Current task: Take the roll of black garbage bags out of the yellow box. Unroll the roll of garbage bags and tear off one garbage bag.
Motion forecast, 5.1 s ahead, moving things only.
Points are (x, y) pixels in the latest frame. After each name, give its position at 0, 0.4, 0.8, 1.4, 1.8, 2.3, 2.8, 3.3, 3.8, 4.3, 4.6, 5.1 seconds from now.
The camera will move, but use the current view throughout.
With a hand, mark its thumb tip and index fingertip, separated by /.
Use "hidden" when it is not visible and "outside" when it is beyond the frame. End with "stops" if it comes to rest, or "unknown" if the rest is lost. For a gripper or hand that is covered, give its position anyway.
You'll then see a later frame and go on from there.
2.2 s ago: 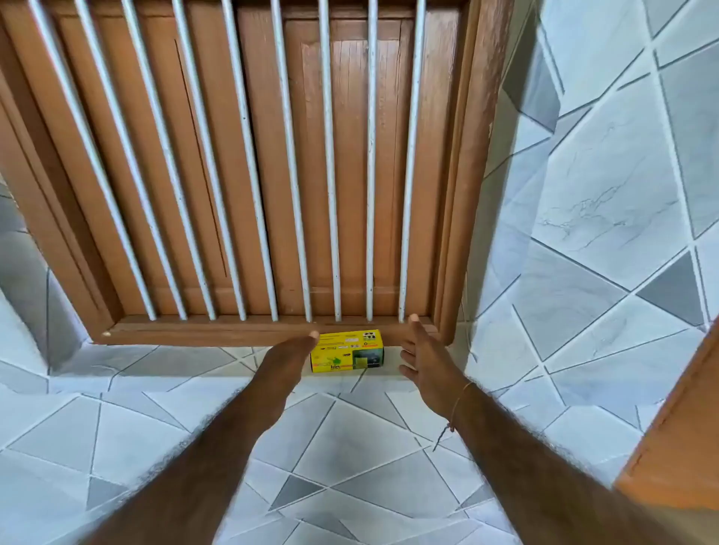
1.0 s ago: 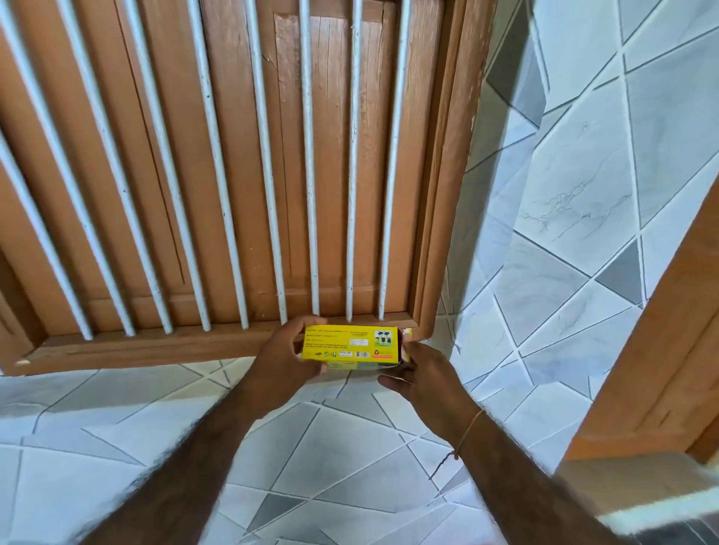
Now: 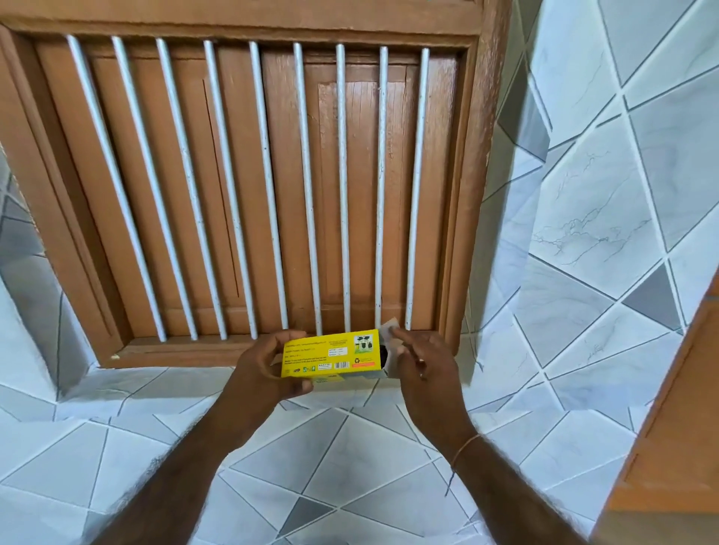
yellow cardboard box: (331, 354) (322, 345) (358, 342) (318, 359) (327, 357) (309, 359) stops
roll of black garbage bags: hidden hidden (398, 391) (434, 384) (426, 388) (387, 400) (383, 381) (399, 410) (409, 441) (402, 447) (417, 453) (405, 405)
black garbage bag: hidden hidden hidden hidden hidden hidden hidden hidden (325, 398) (328, 453) (351, 455) (320, 410)
left hand: (313, 391)/(310, 342) (307, 374)/(307, 325) (333, 340)/(360, 306) (301, 392)/(296, 356) (307, 381)/(304, 348) (384, 392)/(383, 404) (377, 381)/(367, 389) (343, 366)/(346, 363) (260, 364)/(262, 359) (349, 375)/(336, 342) (357, 395)/(350, 407) (317, 348)/(317, 362)
right hand: (400, 343)/(384, 332) (390, 362)/(386, 362) (399, 372)/(379, 367) (448, 382)/(446, 379) (440, 382)/(440, 372) (399, 385)/(407, 356) (383, 378)/(369, 364) (387, 378)/(367, 372) (399, 378)/(383, 374) (367, 380)/(368, 381) (379, 383)/(365, 392) (389, 383)/(376, 371)

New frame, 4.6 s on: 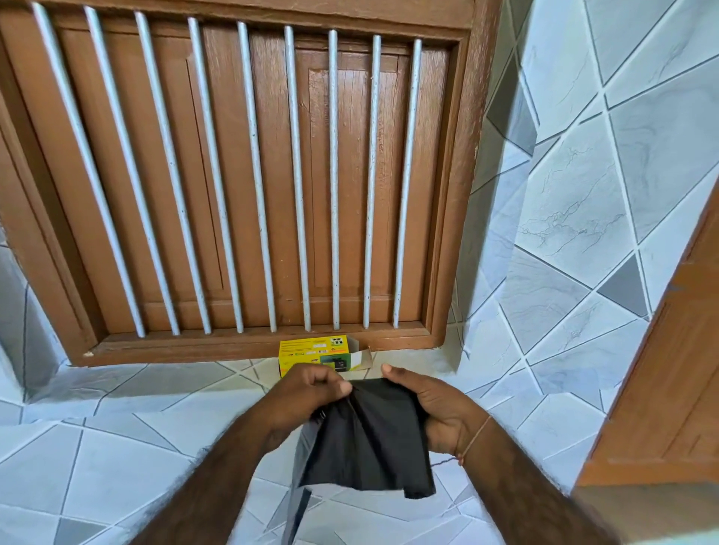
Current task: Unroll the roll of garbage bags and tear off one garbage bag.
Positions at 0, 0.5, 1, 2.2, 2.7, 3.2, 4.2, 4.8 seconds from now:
roll of black garbage bags: (413, 438) (402, 392) (414, 375) (422, 372) (428, 371) (408, 376) (407, 383) (399, 375)
black garbage bag: (348, 444) (316, 400) (299, 400) (302, 386) (302, 383) (342, 454) (354, 425) (368, 419)
left hand: (352, 384)/(347, 397) (310, 340)/(310, 353) (279, 351)/(273, 363) (312, 342)/(307, 350) (284, 348)/(275, 355) (376, 352)/(380, 347) (371, 331)/(377, 340) (369, 323)/(379, 331)
right hand: (374, 372)/(360, 382) (387, 370)/(371, 361) (383, 381)/(377, 356) (395, 373)/(376, 349) (398, 358)/(388, 338) (377, 348)/(363, 341) (382, 324)/(377, 338) (382, 320)/(377, 334)

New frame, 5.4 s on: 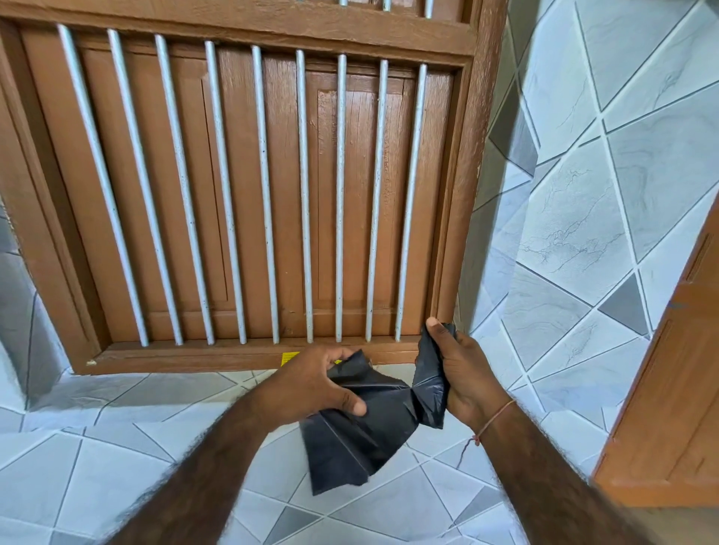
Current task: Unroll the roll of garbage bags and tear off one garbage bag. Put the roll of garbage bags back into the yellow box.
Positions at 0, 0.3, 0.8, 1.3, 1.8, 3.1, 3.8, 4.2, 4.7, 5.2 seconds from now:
yellow cardboard box: (291, 358) (291, 358) (291, 358) (291, 358) (291, 358) (345, 335) (323, 321) (453, 354) (480, 414) outside
roll of black garbage bags: (433, 376) (431, 381) (446, 378) (448, 397) (427, 385) (400, 342) (404, 344) (443, 359) (386, 380) hidden
black garbage bag: (354, 427) (324, 441) (361, 413) (323, 422) (327, 460) (335, 426) (324, 442) (369, 459) (389, 510) outside
left hand: (373, 409)/(373, 370) (361, 394)/(362, 377) (341, 397)/(348, 383) (299, 373)/(306, 374) (358, 400)/(353, 378) (320, 369)/(320, 344) (337, 371)/(329, 343) (387, 399)/(371, 360) (376, 437)/(352, 398) (323, 488)/(298, 440)
right hand: (426, 317)/(417, 329) (427, 320)/(419, 332) (446, 319)/(439, 332) (436, 341)/(432, 358) (431, 359)/(433, 351) (396, 340)/(408, 324) (399, 349)/(412, 333) (429, 368)/(440, 349) (421, 374)/(418, 369) (362, 417)/(378, 387)

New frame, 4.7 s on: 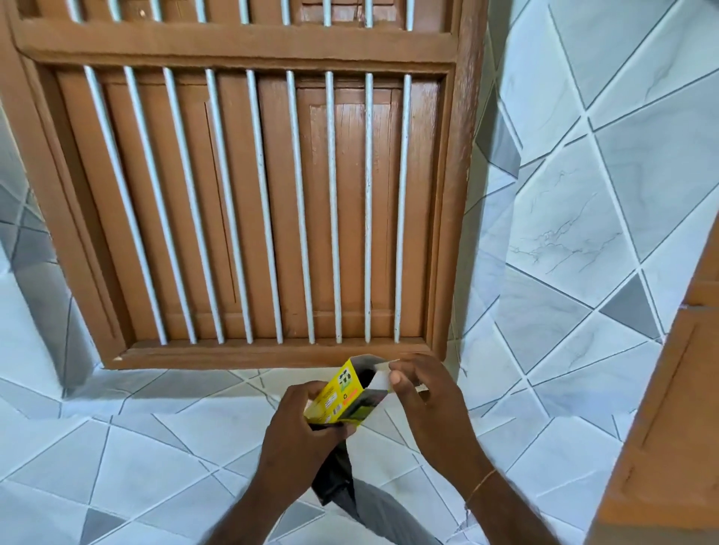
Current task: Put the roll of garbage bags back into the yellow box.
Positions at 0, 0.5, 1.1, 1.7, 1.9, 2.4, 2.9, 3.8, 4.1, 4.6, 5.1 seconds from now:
yellow cardboard box: (346, 393) (237, 451) (295, 435) (326, 430) (327, 425) (332, 415) (322, 400) (329, 367) (341, 363) stops
black garbage bag: (362, 500) outside outside outside outside (301, 532) (297, 520) (269, 449) (287, 439) (299, 399) (264, 412)
left hand: (354, 431)/(332, 394) (296, 474)/(274, 429) (330, 452)/(307, 398) (344, 451)/(317, 395) (343, 448)/(318, 393) (346, 437)/(323, 383) (341, 420)/(316, 373) (293, 364)/(297, 374) (315, 359)/(315, 367) (297, 318)/(301, 334) (193, 288)/(205, 291)
right hand: (391, 371)/(390, 367) (334, 411)/(348, 382) (355, 400)/(359, 402) (370, 403)/(372, 407) (377, 399)/(374, 409) (378, 394)/(376, 406) (350, 401)/(355, 384) (359, 364)/(362, 356) (366, 350)/(370, 355) (291, 416)/(310, 375) outside

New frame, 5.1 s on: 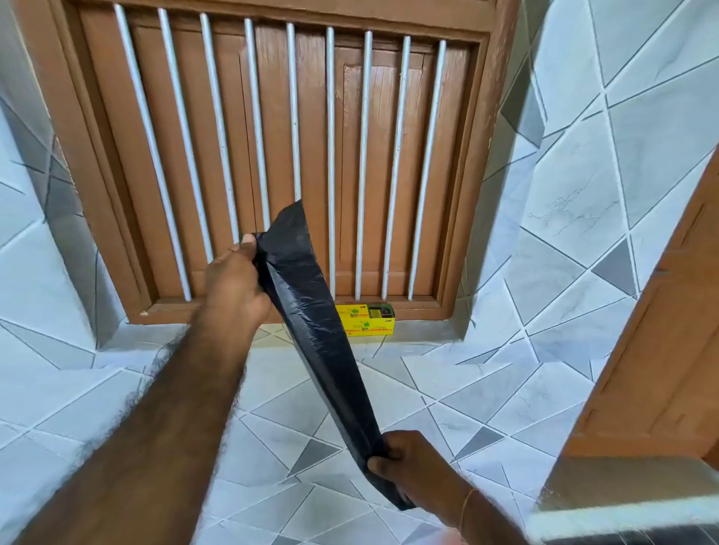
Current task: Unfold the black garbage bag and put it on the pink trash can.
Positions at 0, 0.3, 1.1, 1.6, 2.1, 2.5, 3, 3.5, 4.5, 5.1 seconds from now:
black garbage bag: (326, 348) (351, 377) outside outside outside outside outside outside outside outside
left hand: (256, 238)/(269, 241) (246, 225)/(260, 226) outside outside outside outside outside outside outside outside
right hand: (369, 464)/(380, 471) (410, 465)/(408, 475) outside outside outside outside outside outside outside outside

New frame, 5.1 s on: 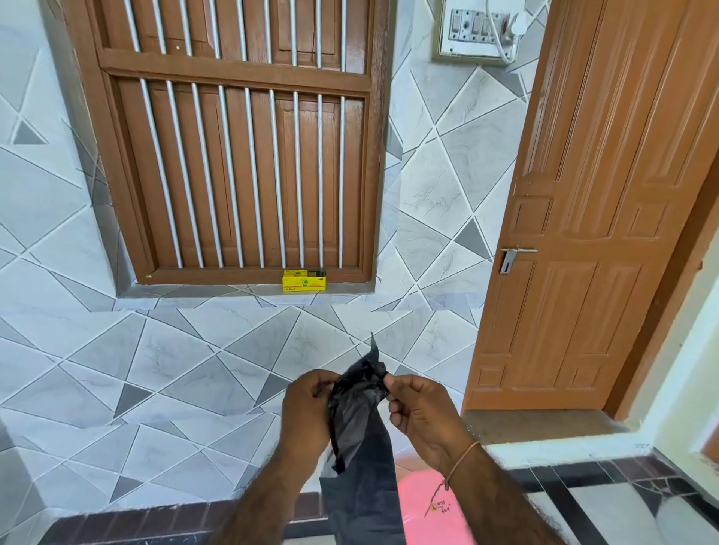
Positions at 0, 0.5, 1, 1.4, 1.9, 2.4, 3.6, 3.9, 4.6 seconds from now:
black garbage bag: (362, 449) (371, 445) (335, 431) (357, 405) (354, 411) (372, 437) (400, 332) (396, 514) (422, 482)
left hand: (332, 392)/(345, 384) (301, 397)/(326, 382) (324, 392)/(329, 365) (277, 405)/(292, 380) (318, 387)/(334, 338) (309, 406)/(325, 391) (312, 436)/(323, 399) (313, 477)/(313, 452) (341, 479)/(337, 457)
right hand: (382, 381)/(385, 387) (399, 384)/(412, 377) (356, 404)/(373, 425) (460, 366)/(446, 379) (374, 405)/(377, 373) (443, 375)/(436, 364) (468, 394)/(470, 379) (484, 495)/(476, 446) (509, 481)/(506, 462)

